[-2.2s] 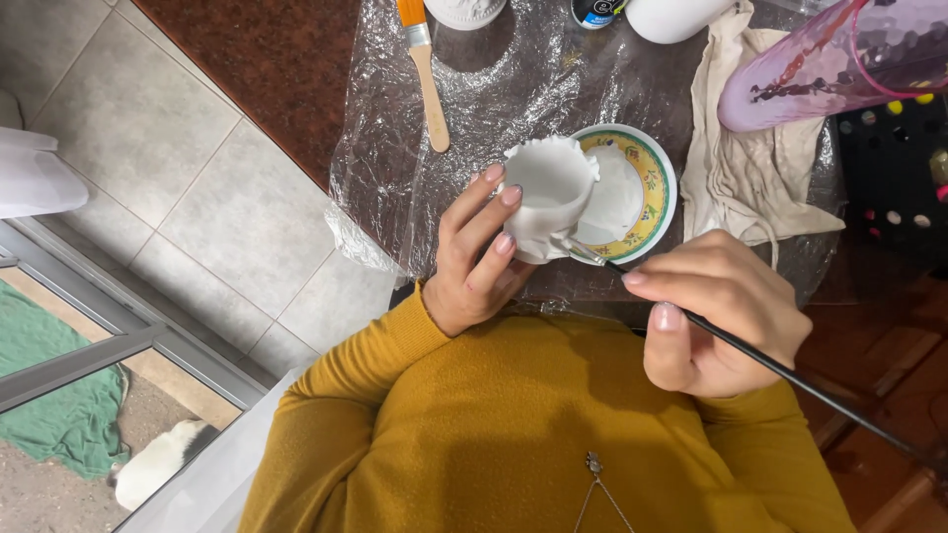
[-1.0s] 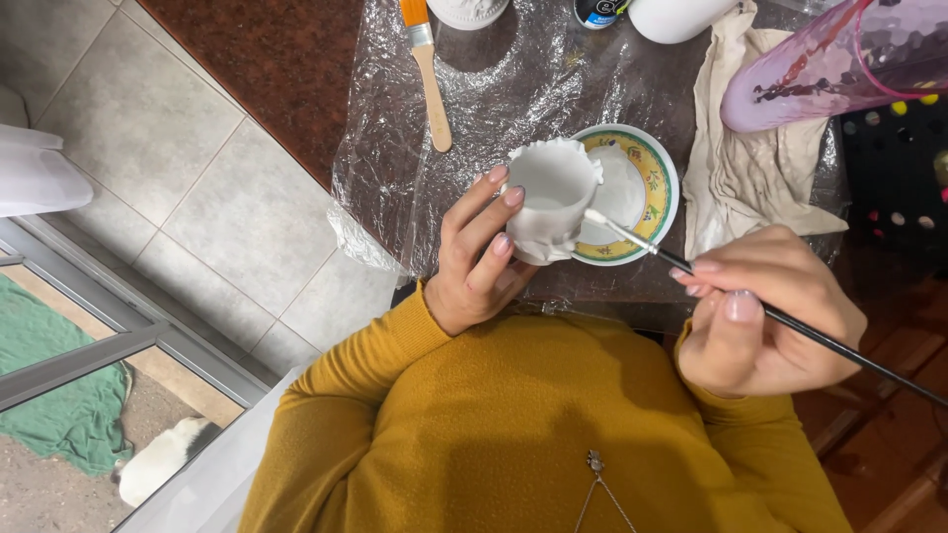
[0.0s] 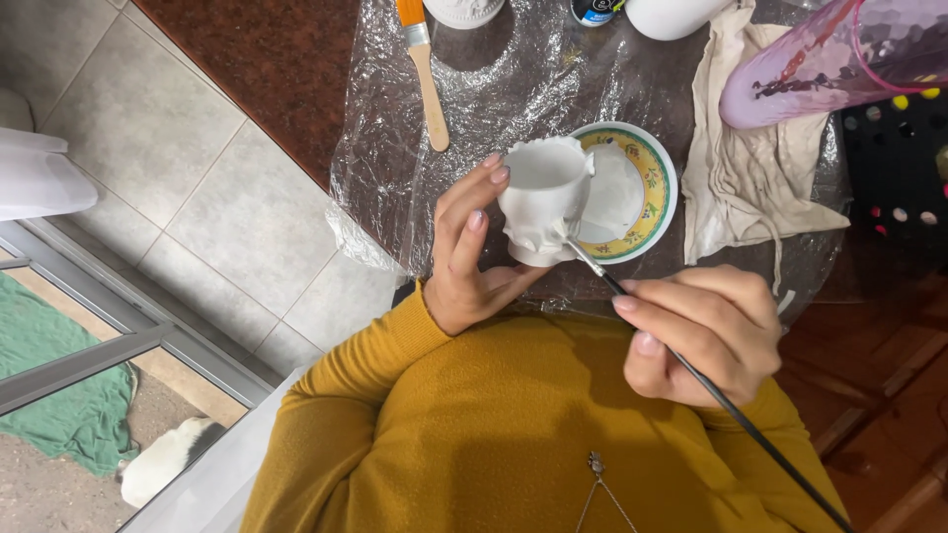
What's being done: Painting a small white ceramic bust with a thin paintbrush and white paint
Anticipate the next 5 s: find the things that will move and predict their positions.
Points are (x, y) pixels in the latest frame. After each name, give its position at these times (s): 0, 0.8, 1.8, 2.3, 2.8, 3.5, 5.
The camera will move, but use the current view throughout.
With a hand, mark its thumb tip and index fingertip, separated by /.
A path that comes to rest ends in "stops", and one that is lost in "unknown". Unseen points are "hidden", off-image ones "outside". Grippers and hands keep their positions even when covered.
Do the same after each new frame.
thin black paintbrush: (702, 381) (763, 339) (715, 350) (640, 392) (654, 398) (714, 380) (752, 333)
left hand: (561, 254)/(476, 217) (566, 255)/(476, 217) (557, 242)/(493, 224) (552, 247)/(502, 232) (551, 250)/(497, 231) (549, 249)/(489, 233) (539, 258)/(484, 264)
right hand: (650, 322)/(625, 301) (713, 296)/(680, 275) (691, 322)/(662, 299) (593, 330)/(569, 304) (601, 335)/(574, 304) (652, 322)/(625, 300) (708, 311)/(666, 296)

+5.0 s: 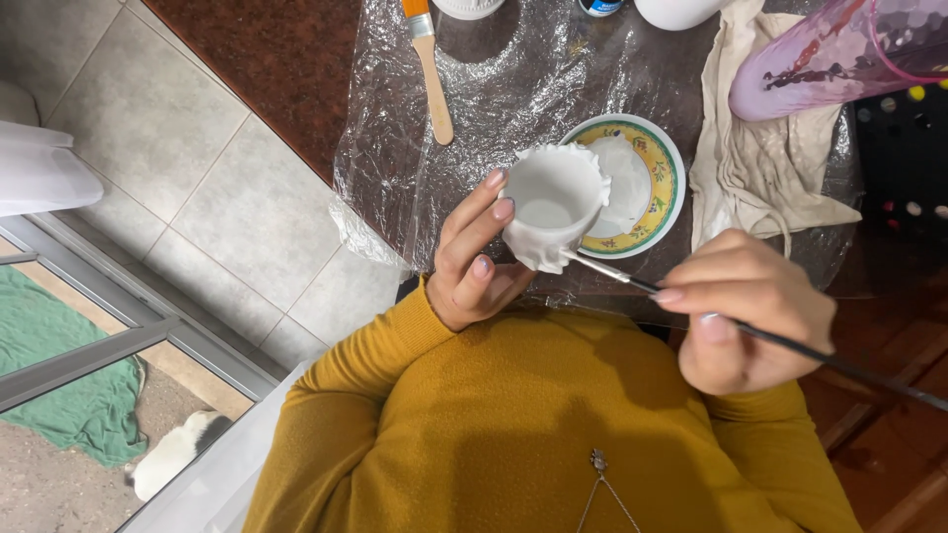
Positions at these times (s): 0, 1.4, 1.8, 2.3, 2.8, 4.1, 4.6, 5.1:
small white ceramic bust pot: (552, 206) (541, 211) (540, 205) (545, 218) (547, 222) (570, 236) stops
thin black paintbrush: (758, 333) (763, 316) (749, 382) (757, 373) (765, 359) (768, 380) (765, 382) (776, 298)
left hand: (542, 254)/(486, 261) (562, 274)/(430, 226) (547, 263)/(440, 239) (539, 263)/(461, 277) (531, 269)/(466, 282) (531, 269)/(513, 308) (508, 285)/(517, 306) (503, 294)/(510, 307)
right hand: (714, 311)/(671, 294) (733, 295)/(694, 283) (701, 340)/(672, 319) (701, 333)/(662, 317) (729, 332)/(690, 322) (687, 332)/(657, 320) (688, 343)/(656, 326) (747, 281)/(699, 282)

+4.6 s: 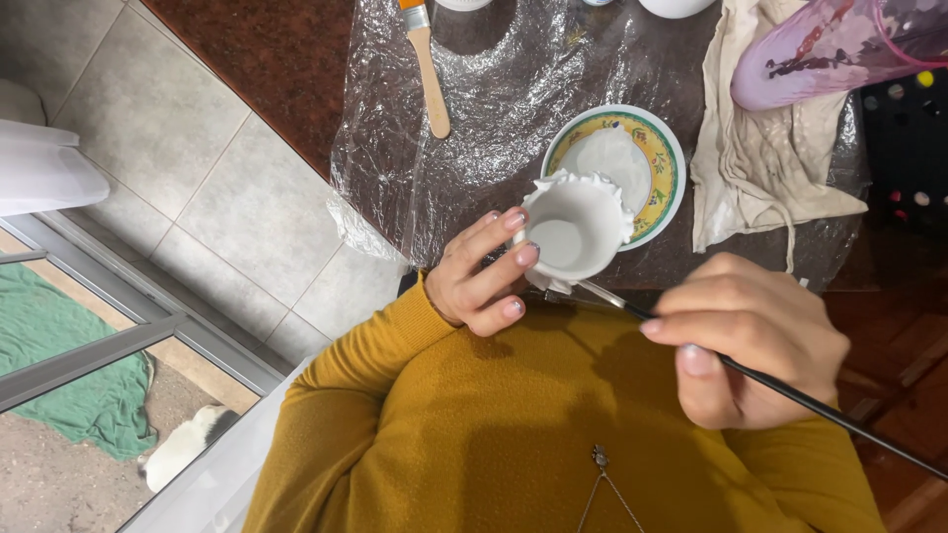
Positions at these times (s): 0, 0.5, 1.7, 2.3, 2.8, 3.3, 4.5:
small white ceramic bust pot: (573, 231) (568, 231) (547, 231) (526, 204) (511, 194) stops
thin black paintbrush: (766, 381) (778, 295) (768, 291) (774, 310) (721, 312) (691, 316) (716, 347)
left hand: (507, 282)/(515, 303) (502, 291)/(508, 304) (544, 276)/(477, 296) (546, 264)/(420, 228) (555, 257)/(398, 161) (552, 261)/(399, 160) (554, 255)/(406, 164)
right hand: (687, 341)/(655, 323) (748, 277)/(700, 278) (722, 277)/(680, 271) (760, 296)/(733, 281) (663, 293)/(649, 283) (630, 290)/(616, 285) (643, 299)/(623, 293)

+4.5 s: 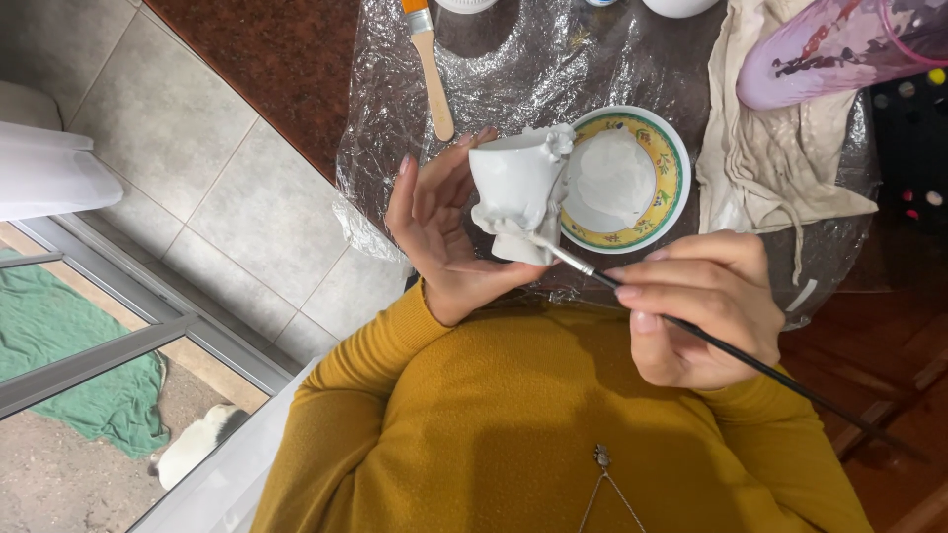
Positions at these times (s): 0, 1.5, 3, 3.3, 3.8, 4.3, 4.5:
small white ceramic bust pot: (518, 194) (525, 192) (534, 195) (534, 195) (543, 200) (524, 195) (523, 197)
thin black paintbrush: (720, 345) (730, 370) (755, 322) (758, 322) (753, 334) (726, 205) (722, 202)
left hand: (558, 254)/(409, 165) (559, 259)/(417, 188) (558, 261)/(432, 203) (556, 263)/(431, 202) (558, 268)/(445, 224) (557, 262)/(418, 205) (553, 264)/(418, 208)
right hand: (646, 297)/(627, 292) (647, 298)/(631, 285) (664, 277)/(650, 271) (663, 279)/(644, 275) (663, 289)/(642, 283) (692, 204)/(669, 218) (679, 201)/(655, 215)

